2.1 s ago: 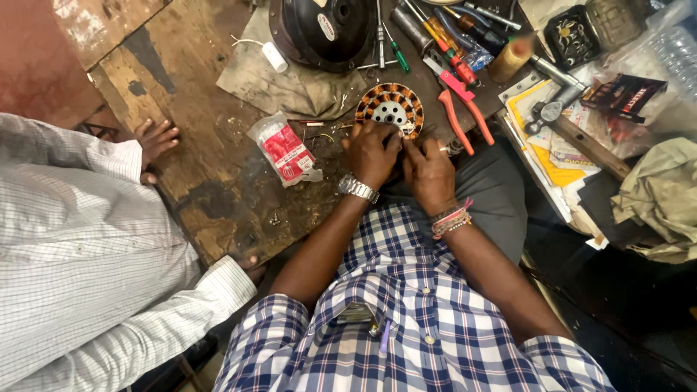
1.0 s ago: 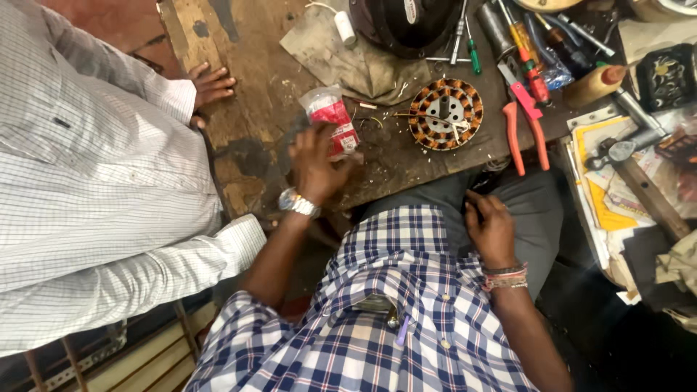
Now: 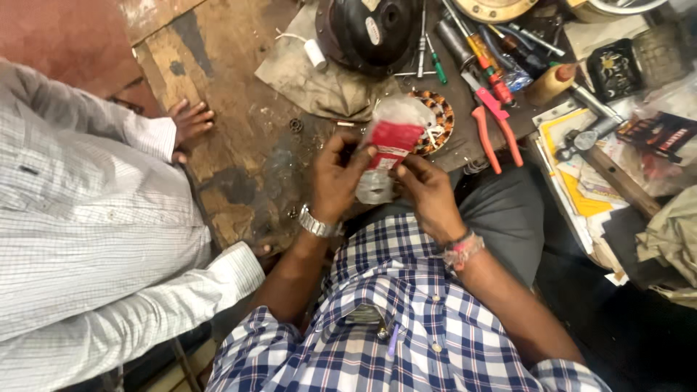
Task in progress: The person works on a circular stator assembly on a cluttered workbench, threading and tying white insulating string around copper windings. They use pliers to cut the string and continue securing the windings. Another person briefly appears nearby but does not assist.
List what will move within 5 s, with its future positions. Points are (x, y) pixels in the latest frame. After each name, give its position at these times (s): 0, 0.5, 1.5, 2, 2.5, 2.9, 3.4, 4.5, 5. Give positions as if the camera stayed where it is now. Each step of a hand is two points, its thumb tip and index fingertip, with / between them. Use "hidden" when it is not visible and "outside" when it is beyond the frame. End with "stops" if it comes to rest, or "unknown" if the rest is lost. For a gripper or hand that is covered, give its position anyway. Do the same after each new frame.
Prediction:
red and clear plastic packet: (390, 144) (393, 130) (311, 124) stops
thin white tying string: hidden hidden (417, 186) (435, 187) (439, 168) (434, 171) (449, 160) hidden hidden
left hand: (373, 149)/(367, 143) (370, 153)/(370, 149) (422, 180)/(422, 175) (423, 195)/(432, 185) (421, 156)/(424, 133) (423, 160)/(422, 146) (420, 163)/(417, 150) (457, 73)/(460, 68) (412, 97)/(399, 92)
right hand: (400, 168)/(393, 157) (400, 167)/(397, 161) (421, 204)/(417, 203) (440, 201)/(439, 191) (444, 198)/(442, 190) (434, 200)/(432, 193) (450, 189)/(450, 183) (450, 133)/(448, 120) (447, 134)/(443, 123)

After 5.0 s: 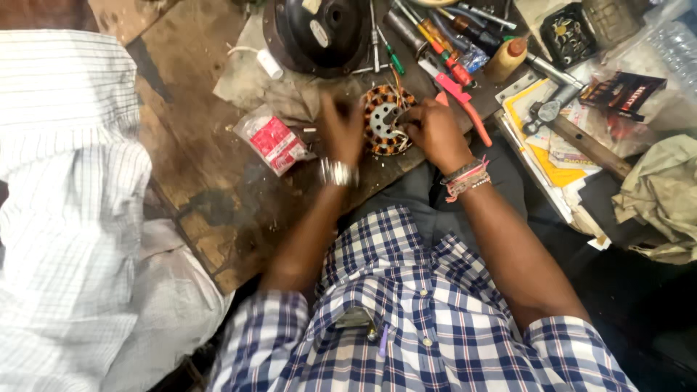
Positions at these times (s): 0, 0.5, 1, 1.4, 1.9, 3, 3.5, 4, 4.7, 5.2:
thin white tying string: hidden hidden hidden (403, 99) (404, 103) (405, 163) (415, 155) (414, 156) (400, 165) (407, 161)
left hand: (365, 100)/(352, 96) (387, 149)/(389, 132) (391, 150)/(394, 128) (389, 144)/(393, 131) (392, 145)/(386, 134) (380, 146)/(383, 138) (396, 141)/(390, 137) stops
right hand: (406, 130)/(401, 120) (408, 130)/(403, 121) (403, 135)/(407, 126) (403, 135)/(404, 126) (400, 134)/(403, 124) (423, 187)/(421, 178) (430, 181)/(431, 172) (430, 177)/(430, 166) (407, 188)/(407, 179) (416, 185)/(414, 177)

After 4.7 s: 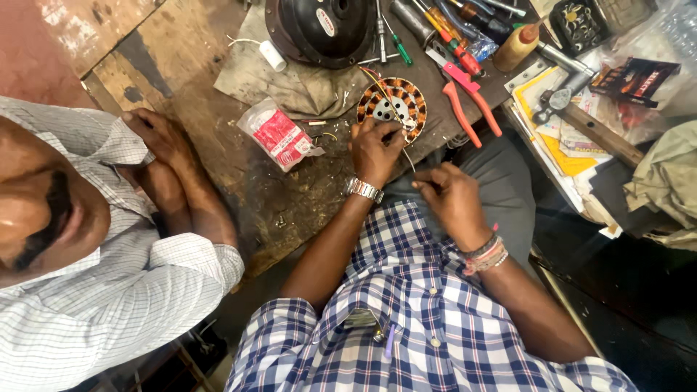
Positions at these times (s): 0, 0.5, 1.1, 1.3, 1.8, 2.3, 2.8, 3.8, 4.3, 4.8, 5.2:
right hand: (418, 184)/(417, 175) (427, 182)/(425, 173) (411, 184)/(410, 178) (408, 190)/(407, 183) (417, 185)/(418, 176) (411, 174)/(410, 169) (412, 171)/(411, 166) (387, 94)/(385, 84) (433, 85)/(434, 81) (398, 110)/(394, 93) (401, 106)/(398, 94)

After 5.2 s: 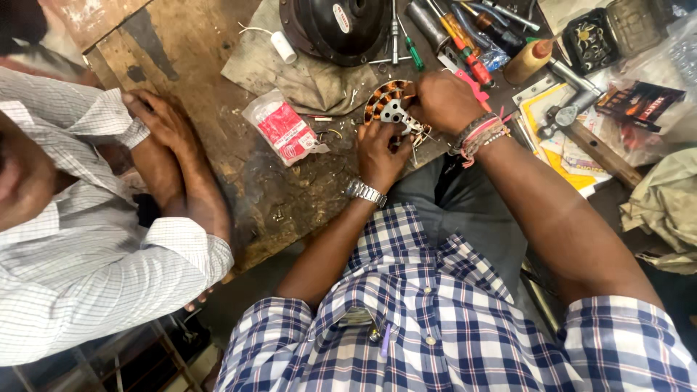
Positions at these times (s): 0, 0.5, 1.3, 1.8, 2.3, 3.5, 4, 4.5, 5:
thin white tying string: (414, 152) (416, 151) (416, 151) (416, 151) (413, 151) (412, 146) (411, 146) (412, 142) (415, 133)
left hand: (407, 139)/(402, 129) (426, 169)/(399, 134) (420, 158)/(397, 144) (423, 157)/(400, 141) (413, 152)/(404, 129) (400, 146)/(408, 134) (405, 146)/(405, 133) (410, 140)/(405, 131) (409, 141)/(405, 131)
right hand: (413, 109)/(412, 97) (414, 111)/(412, 97) (412, 113)/(412, 103) (412, 119)/(407, 102) (428, 134)/(414, 118) (463, 134)/(465, 127) (417, 149)/(419, 139) (417, 136)/(426, 123) (427, 122)/(432, 119)

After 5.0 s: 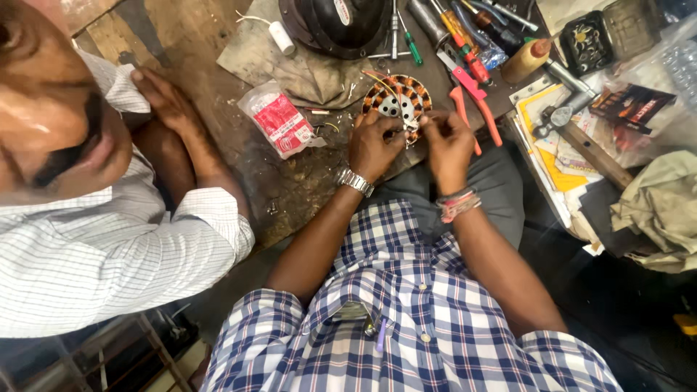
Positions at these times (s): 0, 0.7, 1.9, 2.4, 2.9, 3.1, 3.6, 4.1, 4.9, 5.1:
left hand: (405, 135)/(401, 124) (405, 129)/(402, 123) (404, 132)/(402, 125) (402, 130)/(400, 124) (399, 139)/(402, 125) stops
right hand: (423, 116)/(427, 113) (417, 130)/(419, 118) (415, 153)/(410, 132) (408, 142)/(412, 132) (414, 145)/(413, 130) (419, 140)/(416, 127) (408, 146)/(418, 134) (407, 145)/(414, 132) (427, 127)/(426, 116) (420, 120)/(419, 110)

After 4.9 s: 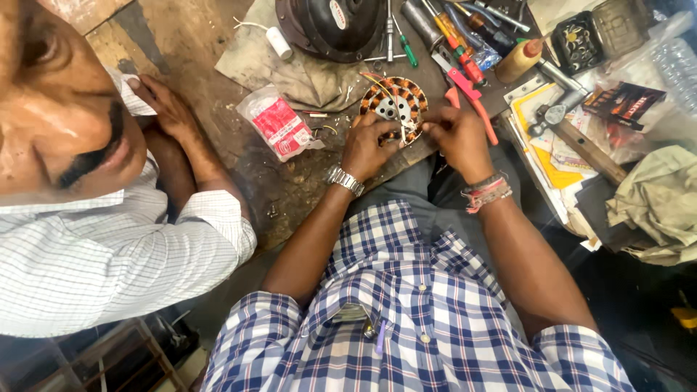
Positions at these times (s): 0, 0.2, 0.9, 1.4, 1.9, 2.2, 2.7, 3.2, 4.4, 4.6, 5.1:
right hand: (425, 128)/(424, 118) (418, 121)/(417, 112) (408, 149)/(409, 141) (411, 138)/(400, 124) (413, 128)/(407, 120) (414, 124)/(410, 115) (411, 127)/(412, 120) (413, 134)/(405, 129) (414, 144)/(405, 136) (416, 148)/(410, 136) (405, 153)/(403, 142)

